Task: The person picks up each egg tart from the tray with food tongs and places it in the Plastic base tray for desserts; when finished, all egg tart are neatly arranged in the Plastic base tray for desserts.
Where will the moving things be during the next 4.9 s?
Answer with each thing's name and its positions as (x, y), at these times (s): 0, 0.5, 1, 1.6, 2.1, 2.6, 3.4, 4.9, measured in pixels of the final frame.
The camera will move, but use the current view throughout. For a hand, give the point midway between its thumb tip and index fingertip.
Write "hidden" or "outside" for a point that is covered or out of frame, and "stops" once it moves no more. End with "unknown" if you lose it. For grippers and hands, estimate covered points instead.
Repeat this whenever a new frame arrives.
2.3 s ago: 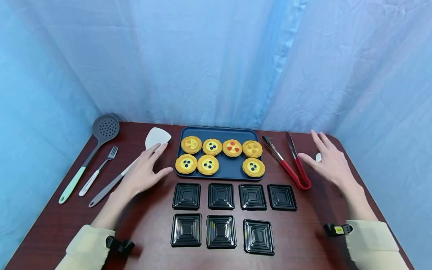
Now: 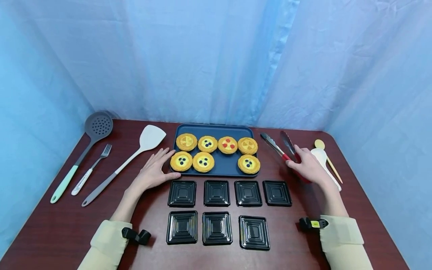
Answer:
red-handled metal tongs: (288, 156) (290, 147) (285, 159) (280, 169) (277, 169) (275, 170) (275, 170) (237, 174)
blueberry egg tart: (249, 164) (249, 164) (249, 164) (249, 164) (249, 164) (249, 164) (249, 163) (208, 174)
right hand: (293, 152) (299, 151) (292, 164) (291, 175) (289, 176) (287, 176) (287, 176) (252, 178)

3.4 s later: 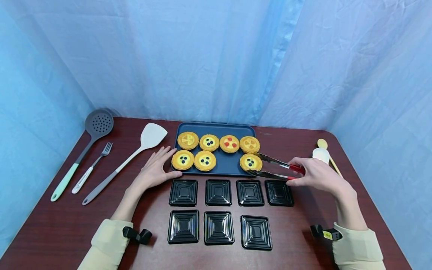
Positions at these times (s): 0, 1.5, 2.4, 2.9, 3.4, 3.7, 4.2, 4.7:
red-handled metal tongs: (277, 170) (239, 173) (211, 185) stops
blueberry egg tart: (251, 163) (210, 173) (184, 189) stops
right hand: (290, 175) (254, 178) (227, 186) stops

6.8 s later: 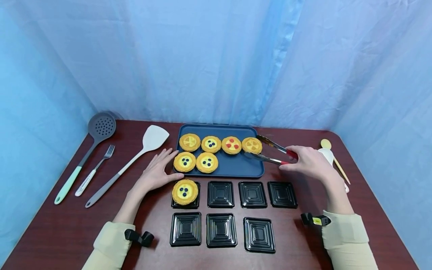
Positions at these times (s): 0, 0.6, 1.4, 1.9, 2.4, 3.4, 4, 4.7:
red-handled metal tongs: (273, 152) (273, 151) (272, 152) (272, 152) (272, 152) (277, 149) (259, 174) (249, 185)
egg tart with yellow fruit pieces: (252, 146) (252, 146) (252, 145) (252, 145) (252, 146) (256, 141) (230, 171) (222, 187)
right hand: (285, 160) (285, 159) (285, 158) (284, 158) (284, 157) (288, 157) (271, 176) (262, 186)

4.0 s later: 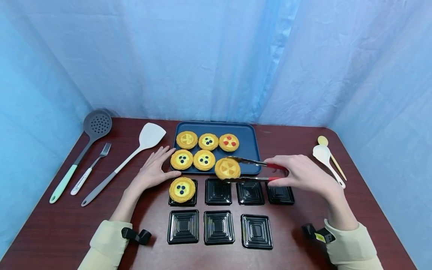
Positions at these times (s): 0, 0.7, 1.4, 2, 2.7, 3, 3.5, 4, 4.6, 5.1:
red-handled metal tongs: (257, 171) (247, 183) (245, 184) (245, 184) (245, 184) (245, 184) (245, 184) (246, 184) (256, 150) (249, 147)
egg tart with yellow fruit pieces: (227, 169) (220, 185) stops
right hand: (269, 173) (259, 184) (258, 184) (258, 184) (258, 184) (258, 185) (258, 185) (260, 184) (266, 157) (262, 150)

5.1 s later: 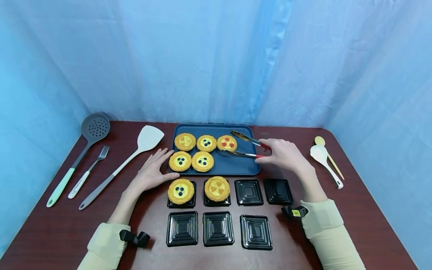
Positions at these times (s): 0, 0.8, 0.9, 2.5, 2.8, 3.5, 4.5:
red-handled metal tongs: (247, 148) (246, 148) (245, 148) (246, 149) (246, 149) (267, 155) (280, 187)
strawberry egg tart: (227, 144) (227, 144) (227, 144) (227, 143) (227, 143) (241, 151) (251, 186)
right hand: (260, 151) (257, 152) (257, 152) (257, 152) (257, 153) (277, 160) (291, 188)

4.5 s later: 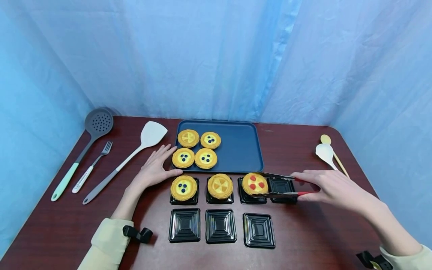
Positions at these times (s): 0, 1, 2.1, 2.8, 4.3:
red-handled metal tongs: (285, 186) (284, 186) (284, 186) (284, 187) (228, 151)
right hand: (296, 188) (294, 188) (293, 189) (295, 188) (242, 152)

